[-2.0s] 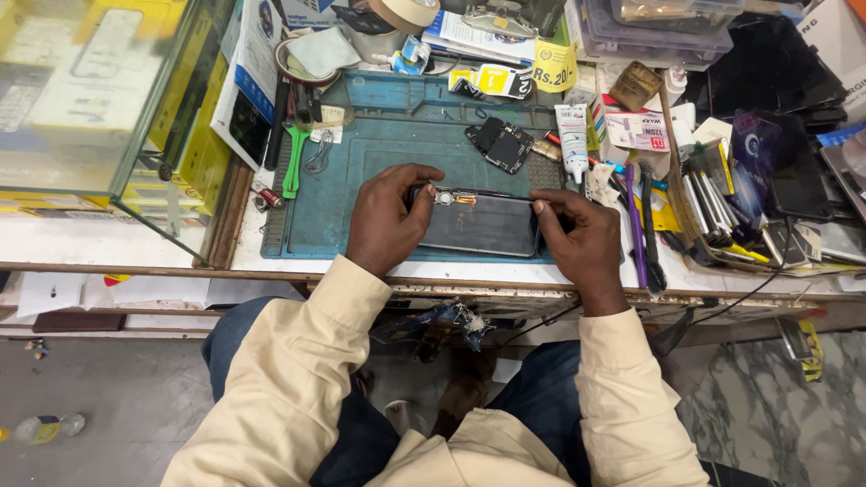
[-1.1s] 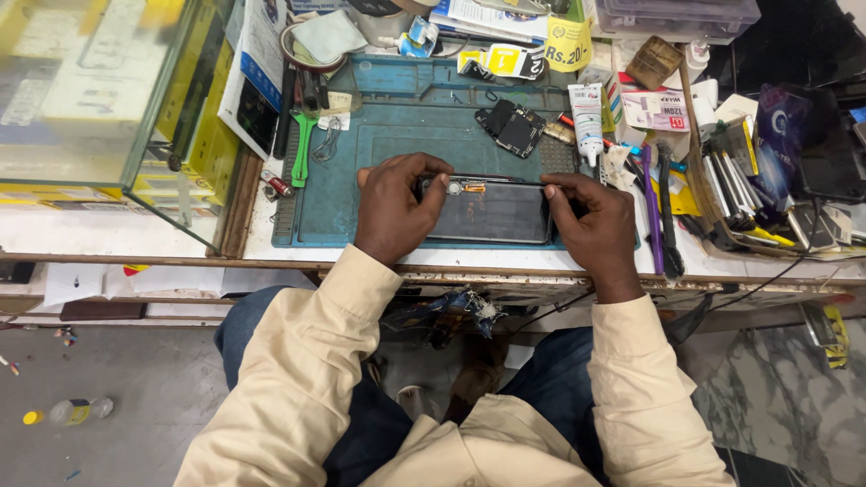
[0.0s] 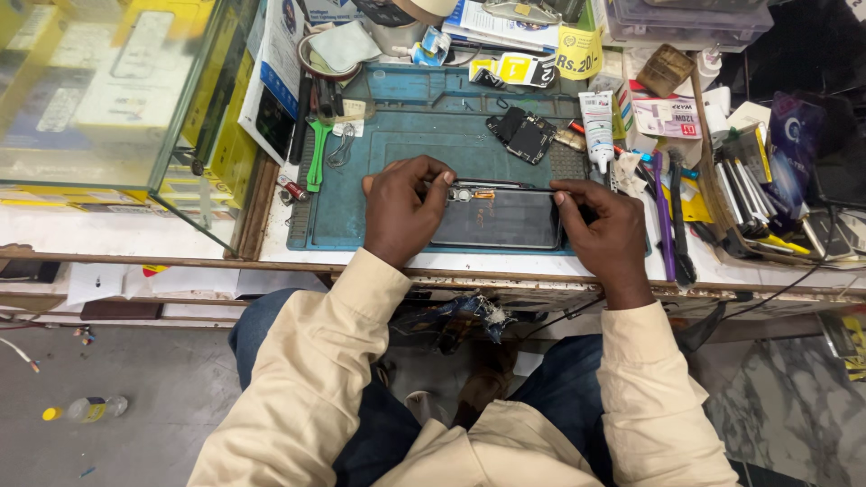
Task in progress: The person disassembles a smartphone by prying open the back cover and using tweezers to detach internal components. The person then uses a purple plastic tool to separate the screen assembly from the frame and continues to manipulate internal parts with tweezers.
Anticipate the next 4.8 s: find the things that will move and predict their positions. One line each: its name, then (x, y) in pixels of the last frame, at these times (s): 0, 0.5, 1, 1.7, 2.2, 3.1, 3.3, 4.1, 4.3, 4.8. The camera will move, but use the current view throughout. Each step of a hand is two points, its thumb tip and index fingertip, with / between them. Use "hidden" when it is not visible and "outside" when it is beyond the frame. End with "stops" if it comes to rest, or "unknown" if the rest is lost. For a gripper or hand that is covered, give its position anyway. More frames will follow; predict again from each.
black phone back cover: (492, 218) (493, 218) (491, 216) (489, 206) (495, 199) (500, 202) (495, 202) stops
left hand: (450, 178)/(449, 182) (443, 183)/(448, 173) (434, 173)/(445, 172) (435, 166)/(443, 168) (479, 231)/(458, 156) (488, 243)/(457, 136) (484, 245)/(433, 119) (480, 233)/(431, 126) (480, 239)/(435, 130) (478, 244)/(442, 132)
right hand: (558, 195)/(558, 180) (555, 202)/(555, 178) (541, 251)/(550, 176) (532, 243)/(551, 175) (539, 235)/(559, 172) (537, 237)/(560, 171) (532, 241)/(561, 171) (540, 243)/(556, 179) (542, 241)/(558, 178) (533, 245)/(558, 171)

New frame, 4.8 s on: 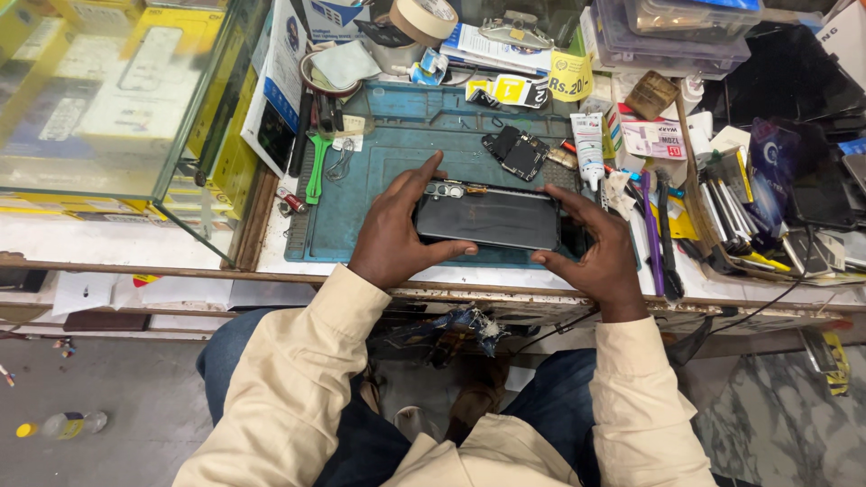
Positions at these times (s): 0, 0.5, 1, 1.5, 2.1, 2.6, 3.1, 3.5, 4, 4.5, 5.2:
left hand: (472, 257)/(439, 147) (468, 259)/(442, 152) (466, 254)/(438, 154) (464, 252)/(435, 161) (465, 251)/(433, 160) (463, 255)/(436, 162) (462, 256)/(435, 161) (464, 255)/(436, 162) (462, 254)/(437, 165) (466, 254)/(420, 148) (467, 253)/(430, 152)

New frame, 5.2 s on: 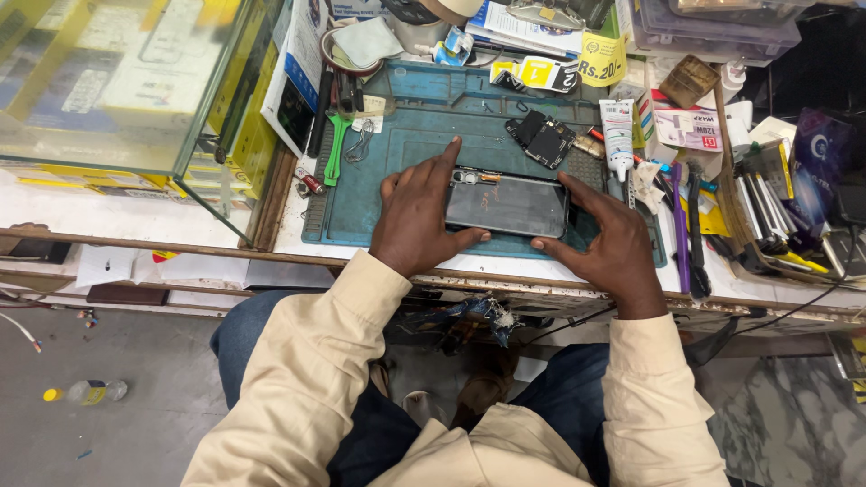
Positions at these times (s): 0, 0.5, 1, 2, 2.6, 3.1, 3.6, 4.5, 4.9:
left hand: (484, 243)/(451, 137) (486, 233)/(463, 119) (490, 235)/(462, 129) (486, 239)/(457, 132) (486, 240)/(460, 134) (485, 241)/(459, 134) (486, 238)/(454, 121) (488, 258)/(448, 115) (485, 250)/(446, 114)
right hand: (533, 249)/(563, 173) (536, 239)/(569, 169) (537, 241)/(568, 170) (533, 245)/(569, 166) (533, 245)/(569, 168) (534, 244)/(572, 163) (535, 244)/(576, 161) (548, 220)/(549, 188) (596, 195)/(598, 181)

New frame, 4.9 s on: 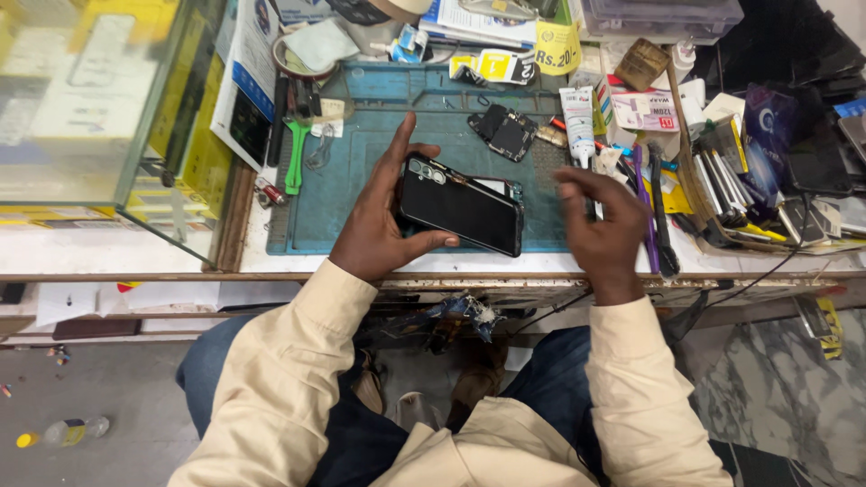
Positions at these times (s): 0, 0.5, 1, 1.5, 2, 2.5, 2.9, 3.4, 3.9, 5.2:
black phone back cover: (460, 206) (461, 217) (463, 233) (467, 242) (468, 242) (471, 246) (469, 243) (467, 241) stops
purple toothbrush: (645, 211) (648, 188) (617, 229) (572, 260) (563, 267) (565, 255) (562, 258) (561, 256) (561, 281) (581, 289)
left hand: (459, 248)/(406, 115) (460, 258)/(414, 115) (464, 277)/(429, 126) (461, 287)/(461, 150) (464, 284)/(462, 147) (464, 288)/(467, 148) (461, 288)/(466, 150) (456, 288)/(456, 147) (457, 284)/(452, 139) (457, 279)/(444, 139)
right hand: (564, 183)/(565, 169) (645, 204)/(661, 183) (629, 242)/(617, 217) (586, 271)/(562, 246) (581, 280)/(552, 255) (583, 270)/(554, 245) (571, 268)/(552, 244) (573, 272)/(553, 246) (563, 291)/(543, 264) (579, 291)/(567, 270)

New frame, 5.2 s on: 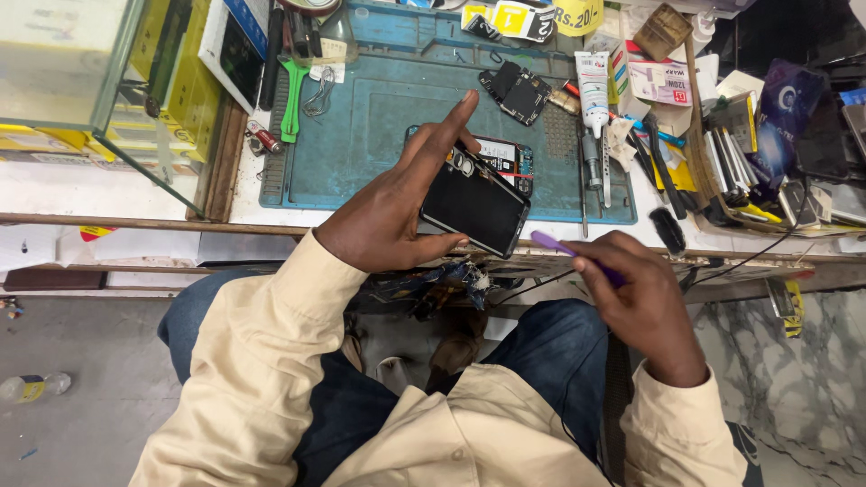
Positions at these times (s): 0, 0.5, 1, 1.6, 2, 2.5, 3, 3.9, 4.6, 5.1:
purple toothbrush: (589, 261) (671, 173) (661, 194) stops
metal tweezers: (605, 172) (605, 172) (602, 159) (632, 188) (640, 177) (604, 224) (602, 220) (587, 248) (578, 242) (598, 236)
right hand: (579, 264)/(568, 242) (670, 189)/(671, 174) (607, 163)/(611, 158) (637, 177)/(629, 151) (647, 177)/(656, 169) (580, 223)/(584, 213) (577, 223)/(578, 215) (574, 250)/(574, 242) (555, 251)/(558, 239) (580, 238)/(582, 227)

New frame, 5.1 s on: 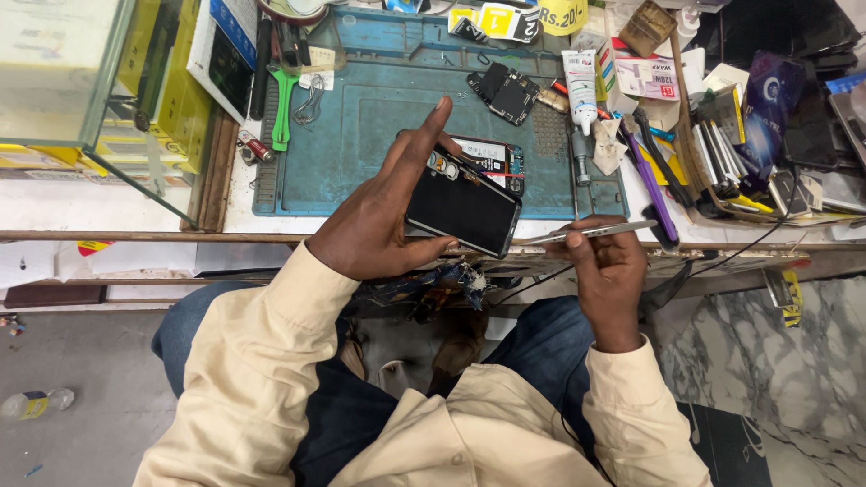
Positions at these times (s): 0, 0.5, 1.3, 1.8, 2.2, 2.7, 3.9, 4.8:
black phone back cover: (463, 203) (469, 213) (485, 223) (496, 235) (476, 228) (462, 227) (452, 228) (456, 218)
metal tweezers: (590, 231) (575, 222) (561, 245) (555, 245) (609, 240) (591, 214) (544, 234) (543, 212)
left hand: (450, 248)/(438, 97) (457, 255)/(458, 111) (478, 274)/(479, 139) (511, 296)/(522, 184) (500, 282)/(498, 180) (485, 276)/(479, 176) (472, 276)/(471, 189) (476, 273)/(477, 172)
right hand: (574, 234)/(576, 223) (555, 221)/(558, 212) (544, 251)/(536, 260) (532, 251)/(524, 263) (616, 231)/(588, 245) (612, 202)/(572, 207) (515, 223)/(517, 220) (515, 205)/(515, 208)

